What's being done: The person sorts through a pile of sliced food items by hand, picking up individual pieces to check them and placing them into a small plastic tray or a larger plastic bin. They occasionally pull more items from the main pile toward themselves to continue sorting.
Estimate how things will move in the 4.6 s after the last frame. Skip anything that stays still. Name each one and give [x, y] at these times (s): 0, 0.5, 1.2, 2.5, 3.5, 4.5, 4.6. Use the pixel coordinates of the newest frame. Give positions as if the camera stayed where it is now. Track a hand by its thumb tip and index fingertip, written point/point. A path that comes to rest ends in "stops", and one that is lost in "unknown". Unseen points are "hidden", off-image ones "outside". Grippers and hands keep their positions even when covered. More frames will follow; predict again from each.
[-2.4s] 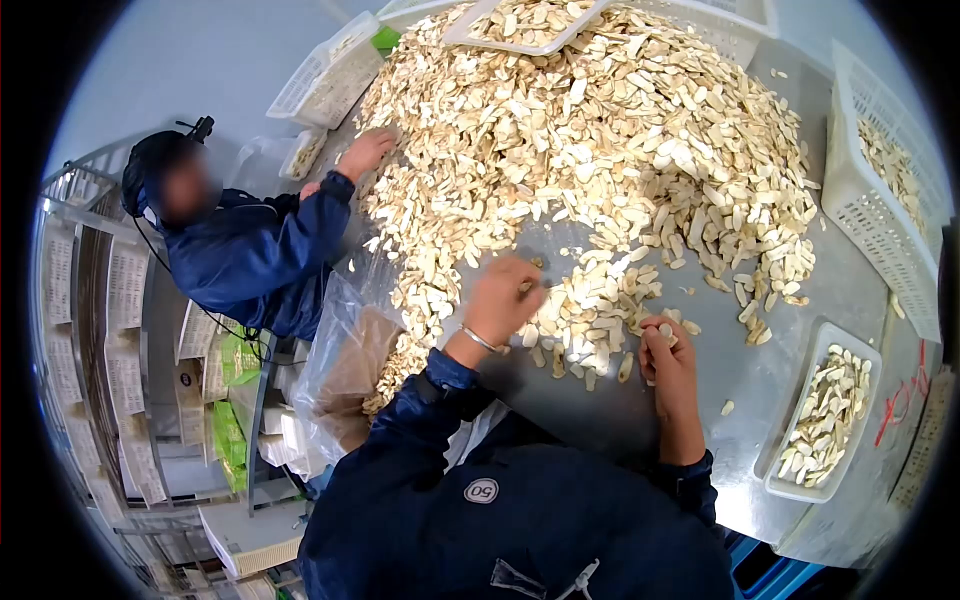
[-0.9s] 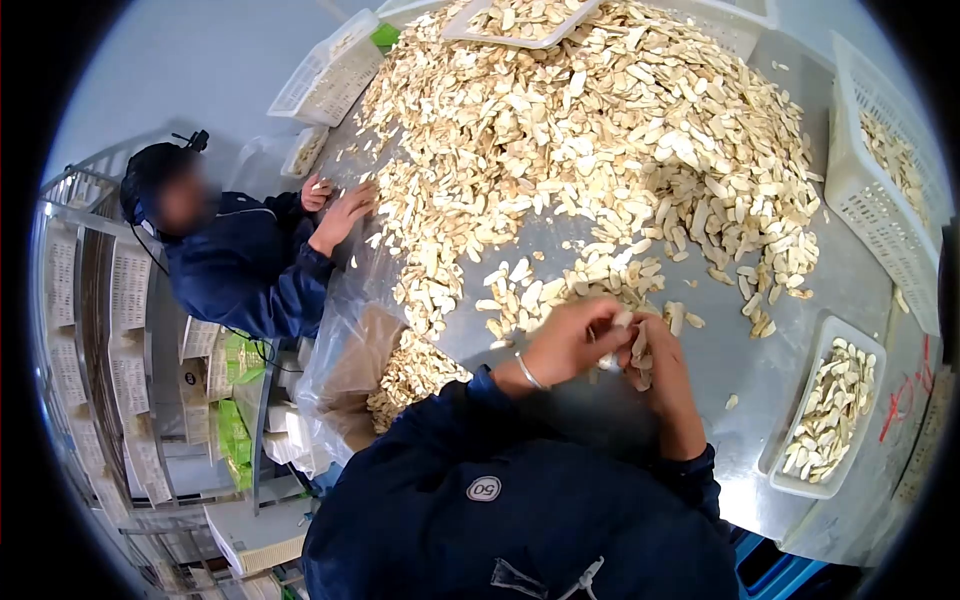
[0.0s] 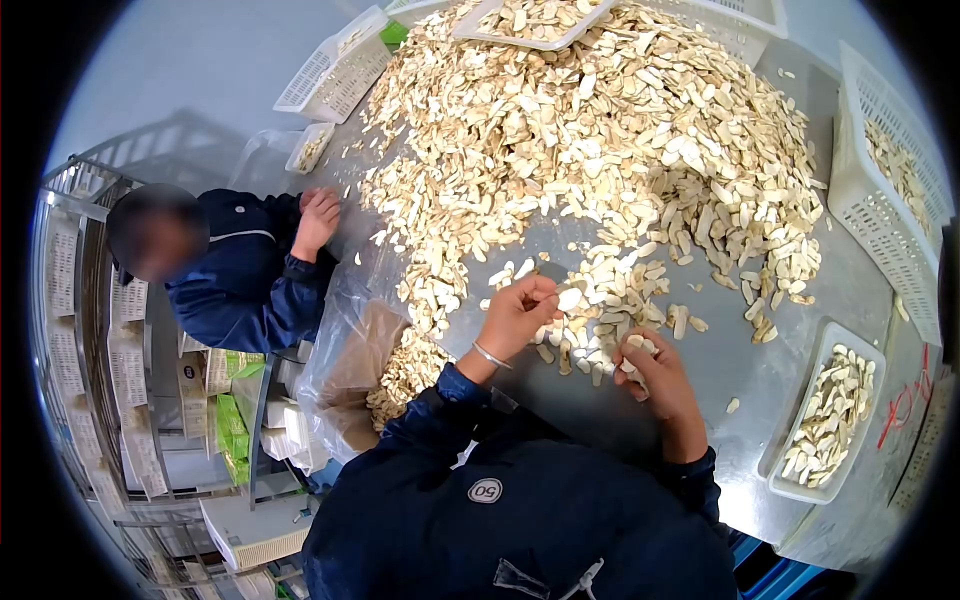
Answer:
handful of pale dried slices: [636, 355] [636, 356] [642, 353] hidden [645, 351] [674, 342] [677, 341]
left hand: [557, 303]/[560, 295] [539, 306]/[538, 301] [594, 284]/[598, 262] [585, 293]/[588, 267] [598, 298]/[599, 278] [592, 315]/[604, 301] [604, 330]/[613, 319]

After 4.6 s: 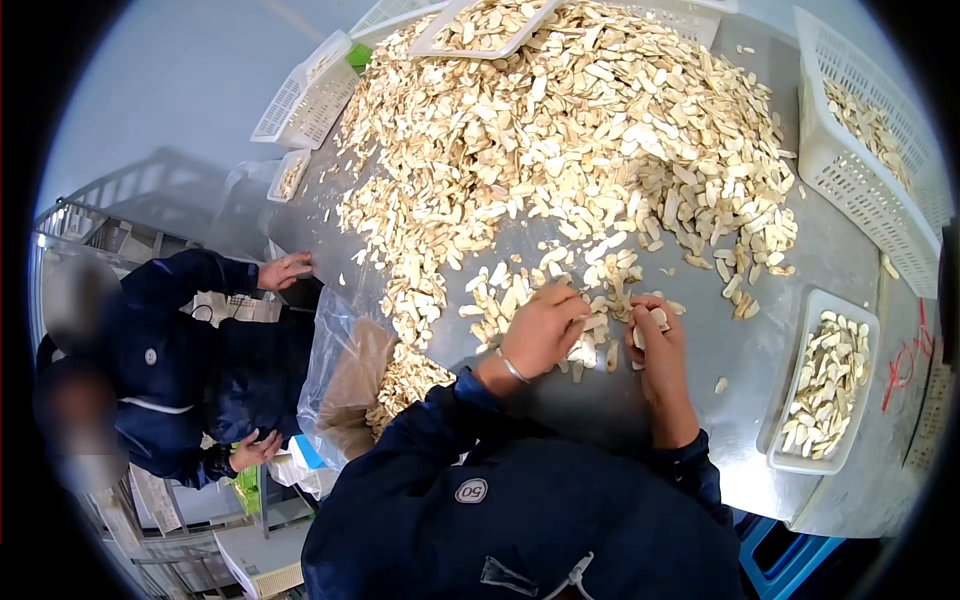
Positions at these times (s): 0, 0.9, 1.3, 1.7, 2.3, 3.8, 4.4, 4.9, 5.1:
handful of pale dried slices: [651, 325] [624, 335] [628, 333] [643, 328] [656, 326] [690, 334] [682, 333] [676, 331] [674, 330]
left hand: [577, 322]/[584, 310] [583, 324]/[601, 307] [585, 328]/[588, 298] [577, 334]/[578, 330] [551, 267]/[554, 256] [607, 361]/[610, 334] [420, 325]/[416, 318] [470, 243]/[460, 231] [430, 268]/[421, 259]
right hand: [638, 306]/[632, 304] [607, 322]/[602, 327] [610, 321]/[605, 328] [622, 313]/[618, 311] [643, 306]/[638, 306] [709, 293]/[706, 290] [699, 294]/[695, 290] [692, 294]/[687, 292] [687, 294]/[682, 293]

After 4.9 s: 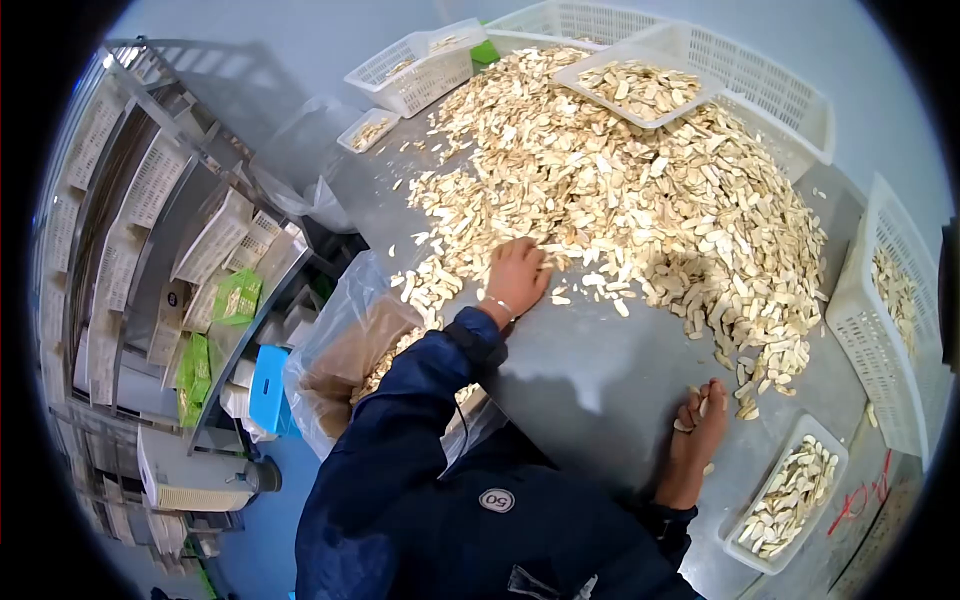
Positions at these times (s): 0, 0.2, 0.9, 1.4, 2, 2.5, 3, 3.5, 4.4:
left hand: [545, 272]/[540, 257] [497, 279]/[491, 267] [573, 253]/[569, 250] [596, 159]/[592, 159] [570, 213]/[553, 199] [640, 296]/[644, 268] [640, 315]/[647, 286] [639, 336]/[646, 312] [654, 357]/[665, 355]
right hand: [718, 384]/[714, 381] [714, 383]/[710, 381] [705, 383]/[702, 381] [702, 383]/[699, 382] [699, 383]/[694, 382] [698, 383]/[693, 382] [702, 384]/[698, 381] stops

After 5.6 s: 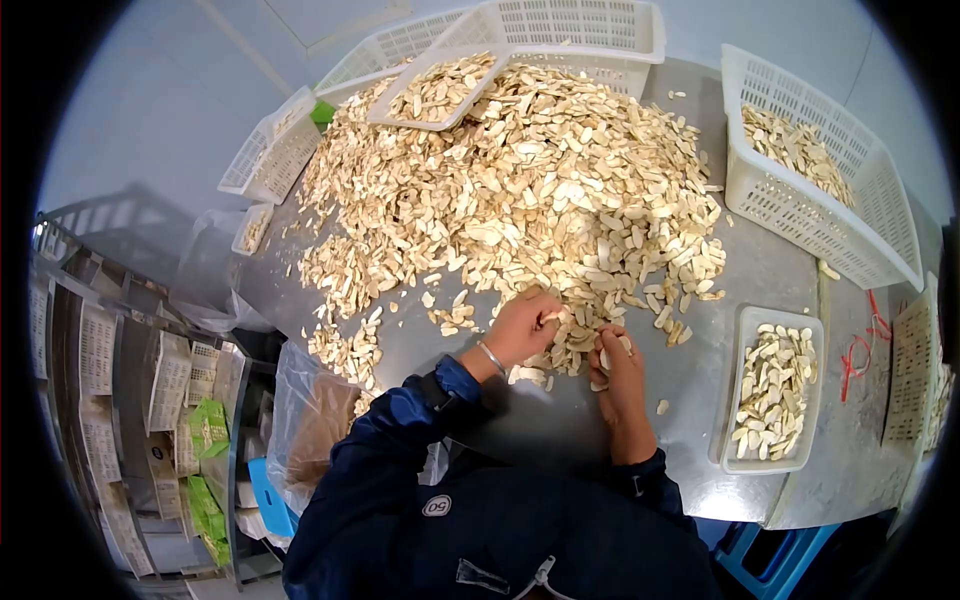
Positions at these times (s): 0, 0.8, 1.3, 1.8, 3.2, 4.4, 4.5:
tan dried slice: [552, 315] [542, 298] hidden hidden hidden hidden hidden
left hand: [553, 324]/[559, 315] [531, 302]/[544, 288] [545, 304]/[546, 304] [562, 290]/[561, 294] [545, 301]/[549, 292] [518, 310]/[521, 312] [507, 316]/[513, 321]
right hand: [606, 331]/[602, 330] [605, 332]/[600, 330] [603, 333]/[598, 332] [601, 333]/[598, 331] [604, 335]/[599, 333] [771, 363]/[772, 353] [706, 359]/[710, 345]

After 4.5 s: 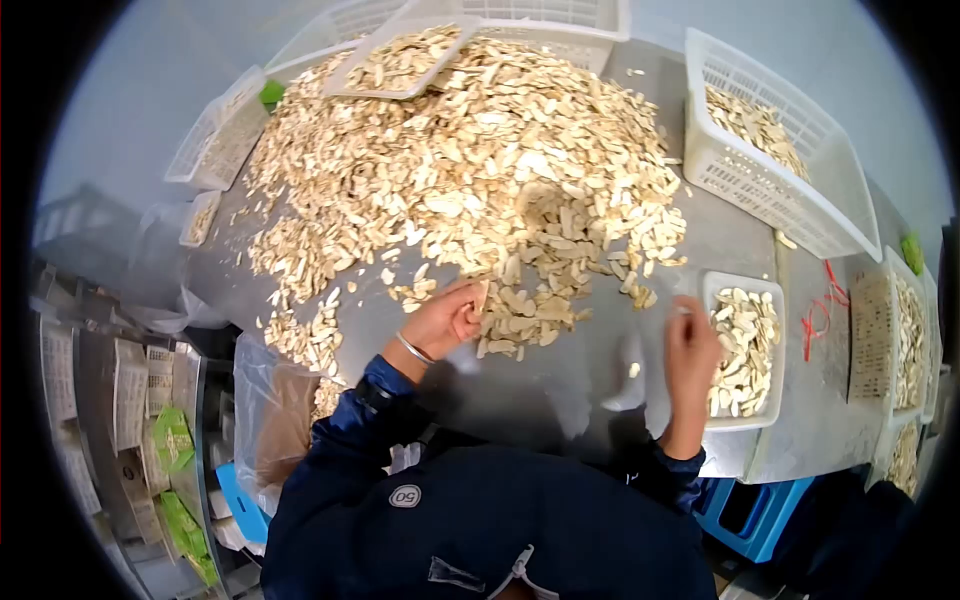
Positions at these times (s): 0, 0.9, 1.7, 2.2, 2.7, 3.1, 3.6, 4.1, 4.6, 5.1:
broad pale dried slice: hidden hidden [473, 315] [470, 323] [465, 331] [421, 332] [414, 327] hidden hidden hidden
left hand: [476, 286]/[483, 291] [411, 116]/[424, 125] [465, 326]/[468, 317] [473, 334]/[478, 322] [464, 339]/[471, 322] [420, 333]/[421, 320] [482, 322]/[480, 308] [448, 312]/[440, 305] [434, 325]/[425, 328] [453, 309]/[450, 297]
right hand: [679, 320]/[681, 306] [544, 320]/[543, 305] [492, 331]/[489, 308] [480, 329]/[479, 319] [474, 339]/[473, 317] [520, 323]/[516, 303] [514, 330]/[514, 314] [492, 337]/[490, 321] [487, 286]/[487, 278] [516, 304]/[513, 299]

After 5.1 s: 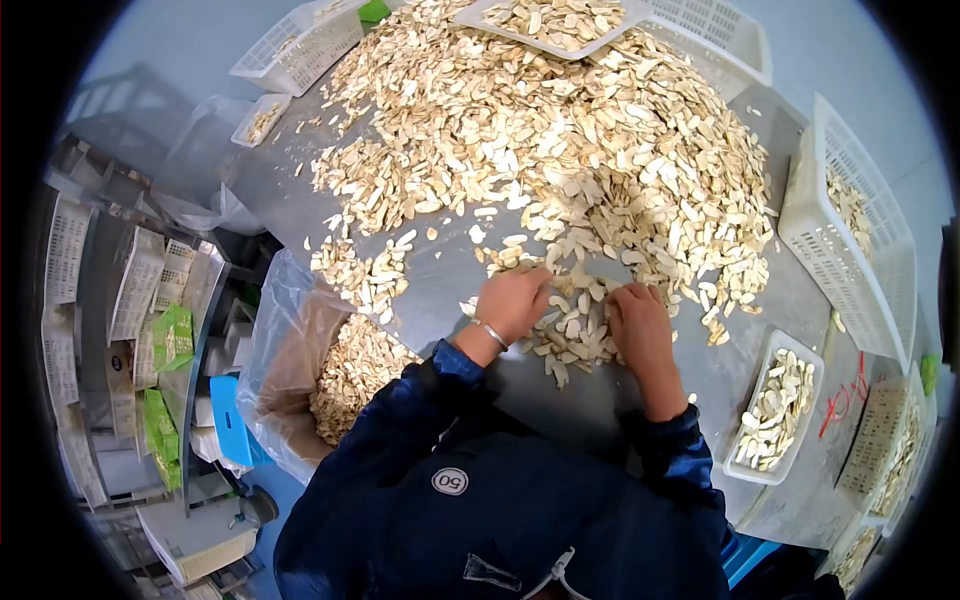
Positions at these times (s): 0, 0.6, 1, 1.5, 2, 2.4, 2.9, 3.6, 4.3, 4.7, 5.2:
curved pale dried slice: hidden hidden hidden hidden [521, 264] [510, 261] [516, 265] [507, 269] [503, 273] [507, 282] [479, 297]
left hand: [549, 293]/[547, 278] [534, 298]/[524, 282] [541, 267]/[535, 260] [490, 270]/[494, 262] [506, 262]/[511, 259] [508, 265]/[512, 275] [520, 275]/[513, 293] [514, 273]/[506, 252] [507, 279]/[496, 252] [499, 281]/[506, 265] [486, 270]/[496, 274]
right hand: [615, 307]/[614, 301] [586, 297]/[591, 279] [587, 315]/[590, 296] [578, 251]/[577, 249] [567, 268]/[567, 261] [522, 270]/[525, 263] [530, 265]/[532, 266] [523, 276]/[529, 269] [523, 293]/[520, 280] [544, 275]/[543, 265] [571, 322]/[574, 316]

